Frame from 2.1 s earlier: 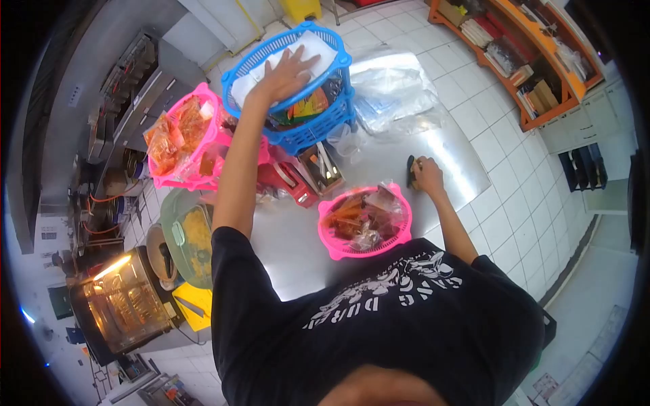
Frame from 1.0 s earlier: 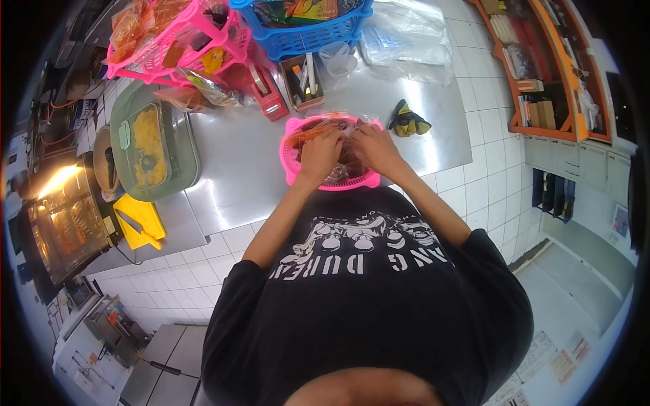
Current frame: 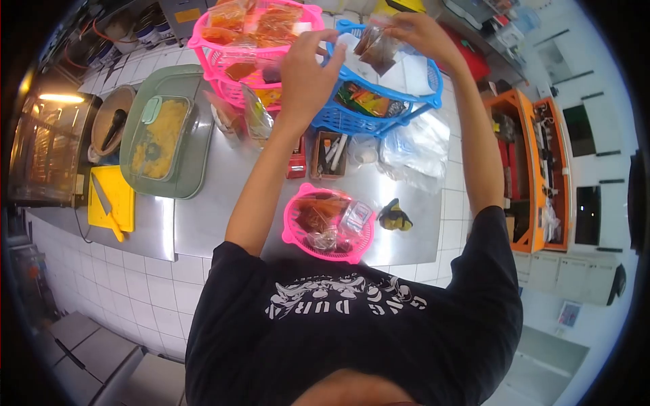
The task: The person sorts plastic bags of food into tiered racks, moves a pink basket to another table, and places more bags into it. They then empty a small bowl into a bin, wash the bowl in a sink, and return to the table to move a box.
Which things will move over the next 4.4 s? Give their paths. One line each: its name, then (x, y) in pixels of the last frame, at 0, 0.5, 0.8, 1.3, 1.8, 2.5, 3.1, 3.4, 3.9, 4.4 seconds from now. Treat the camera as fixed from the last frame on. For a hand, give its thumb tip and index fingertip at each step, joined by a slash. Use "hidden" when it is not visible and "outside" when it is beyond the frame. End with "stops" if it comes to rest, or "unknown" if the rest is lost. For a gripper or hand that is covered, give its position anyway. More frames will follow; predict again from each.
clear bag of dark brown sauce: (377, 49) (370, 54) (365, 56) hidden hidden hidden hidden hidden hidden hidden
bunch of clear bags of brown sauce: (325, 241) (325, 241) (325, 241) (325, 241) (331, 238) (328, 242) (326, 240) (341, 240) stops
left hand: (344, 47)/(333, 32) (367, 47)/(352, 31) (362, 44)/(354, 36) (365, 65)/(356, 55) (314, 246)/(321, 234) (313, 255)/(312, 250) (315, 251)/(315, 247) (329, 251)/(330, 248) (340, 242)/(339, 240) (341, 246)/(340, 240)
right hand: (386, 33)/(388, 26) (376, 27)/(375, 28) (365, 24)/(363, 22) (387, 162)/(380, 159) (353, 251)/(353, 245) (338, 240)/(337, 231) (333, 239)/(334, 223) (347, 244)/(351, 229) (363, 244)/(364, 240) (351, 241)/(350, 237)

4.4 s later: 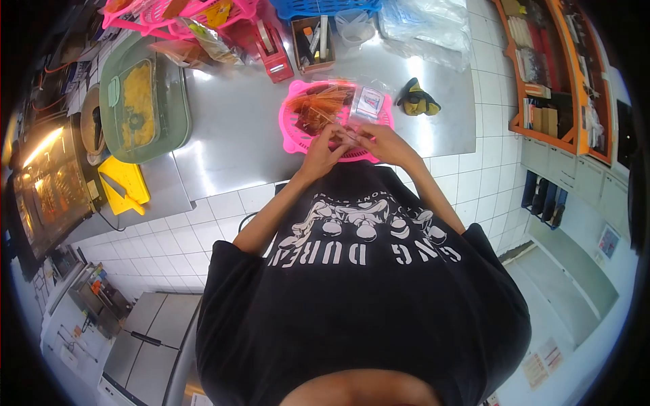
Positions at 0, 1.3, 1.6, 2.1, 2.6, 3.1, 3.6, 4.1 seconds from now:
bunch of clear bags of brown sauce: (350, 141) (359, 139) (359, 134) (359, 133) (358, 130) (369, 122) (360, 133) (367, 124)
bunch of bags of orange-brown sauce: (318, 108) (318, 108) (318, 108) (322, 115) (324, 116) (307, 99) (322, 111) (319, 113)
left hand: (349, 145)/(346, 138) (357, 126)/(350, 124) (358, 132)/(350, 127) (351, 74)/(353, 73) (352, 80)/(349, 78) (363, 110)/(360, 104) (339, 76)/(341, 71) (337, 87)/(330, 77)
right hand: (360, 137)/(359, 132) (374, 145)/(368, 141) (372, 131)/(363, 123) (372, 135)/(363, 121) (372, 133)/(362, 124) (375, 126)/(370, 115) (372, 141)/(365, 125) (377, 127)/(376, 119)

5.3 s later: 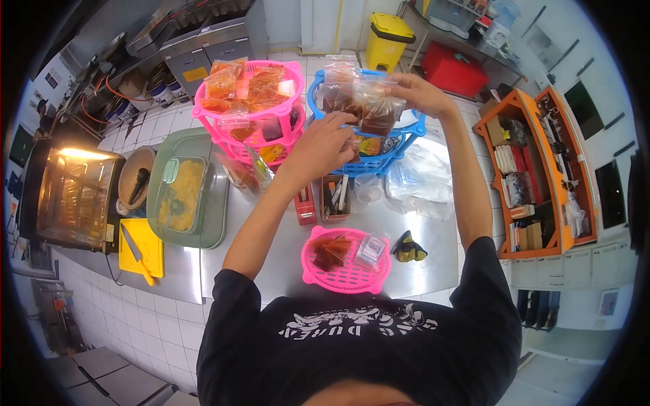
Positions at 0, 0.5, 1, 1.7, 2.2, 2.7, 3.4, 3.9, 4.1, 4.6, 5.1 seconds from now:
bunch of clear bags of brown sauce: (374, 109) (358, 109) (381, 99) (393, 75) (388, 89) (383, 80) (369, 88) (370, 104) (367, 98) (350, 100) (363, 98)
left hand: (351, 146)/(349, 137) (337, 138)/(334, 132) (346, 140)/(344, 133) (362, 102)/(358, 97) (362, 97)/(366, 92) (361, 98)/(364, 93) (346, 96)/(346, 93) (356, 95)/(354, 92) (350, 95)/(348, 89) (340, 89)/(340, 82) (358, 98)/(352, 88)
right hand: (384, 91)/(376, 87) (368, 92)/(360, 87) (400, 77)/(392, 74) (401, 59)/(397, 56) (384, 72)/(384, 68) (385, 65)/(387, 62) (384, 74)/(392, 67) (393, 108)/(393, 104) (386, 90)/(386, 85) (358, 101)/(361, 90) (402, 66)/(405, 62)

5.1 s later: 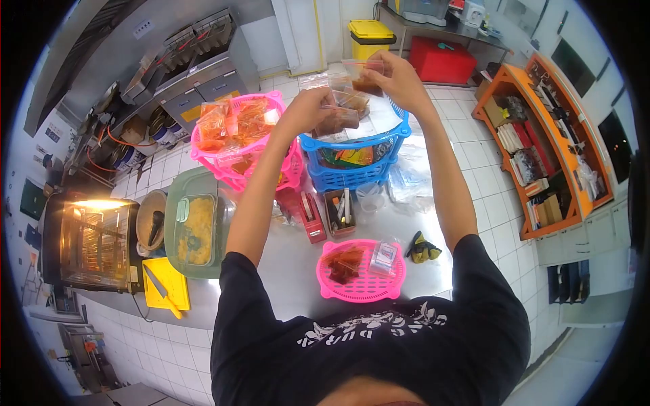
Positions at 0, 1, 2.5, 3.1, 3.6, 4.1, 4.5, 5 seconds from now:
left hand: (335, 114)/(328, 106) (328, 121)/(326, 116) (347, 117)/(346, 101) (332, 259)/(328, 252) (319, 265)/(317, 261) (339, 271)/(337, 264) (342, 284)/(342, 280) (344, 282)/(346, 278)
right hand: (365, 74)/(369, 69) (348, 107)/(345, 106) (373, 109)/(388, 89) (358, 259)/(352, 250) (366, 250)/(367, 246) (362, 257)/(367, 254) (358, 271)/(361, 268) (355, 284)/(355, 274)

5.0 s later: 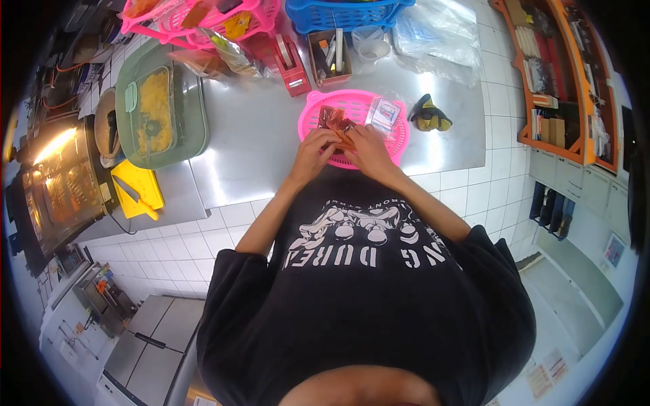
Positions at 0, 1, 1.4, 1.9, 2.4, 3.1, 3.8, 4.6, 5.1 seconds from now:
bunch of bags of orange-brown sauce: (340, 135) outside outside outside stops
small bag of dark red sauce: (328, 117) (328, 117) (328, 117) (328, 117) (328, 117) (327, 121) (331, 120) outside hidden
left hand: (334, 147)/(337, 141) outside outside outside outside (321, 138)/(313, 132) (330, 112)/(324, 105) (189, 24)/(196, 9) outside
right hand: (348, 150)/(348, 137) outside outside outside unknown

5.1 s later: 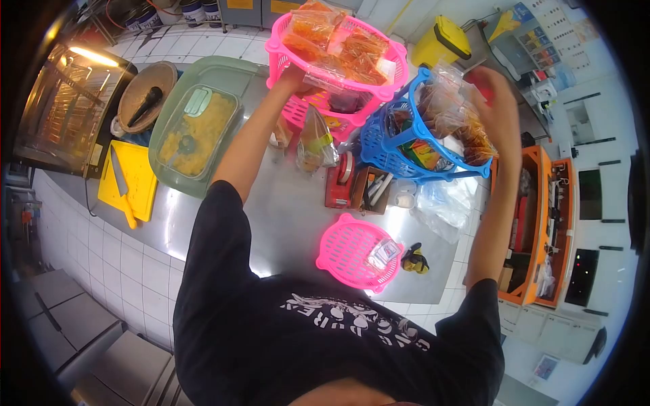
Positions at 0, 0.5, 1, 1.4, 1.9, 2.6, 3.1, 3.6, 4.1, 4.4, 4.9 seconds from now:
clear bags of orange-red sauce: (362, 55) (362, 55) (360, 52) (362, 54) (365, 55) (362, 57) (363, 56) (376, 52) (375, 56) hidden hidden
left hand: (326, 79)/(321, 75) (326, 77)/(323, 71) (325, 71)/(327, 60) (320, 77)/(320, 63) (316, 80)/(311, 68) (316, 79)/(312, 66) unknown
right hand: (470, 92)/(474, 71) (333, 73)/(336, 66) (357, 75)/(369, 63) (363, 58)/(369, 50) (362, 54)/(369, 42) (356, 57)/(361, 43) (359, 50)/(366, 39) (376, 41)/(382, 34) (361, 92)/(364, 67) (353, 50)/(357, 38) (362, 49)/(365, 36)

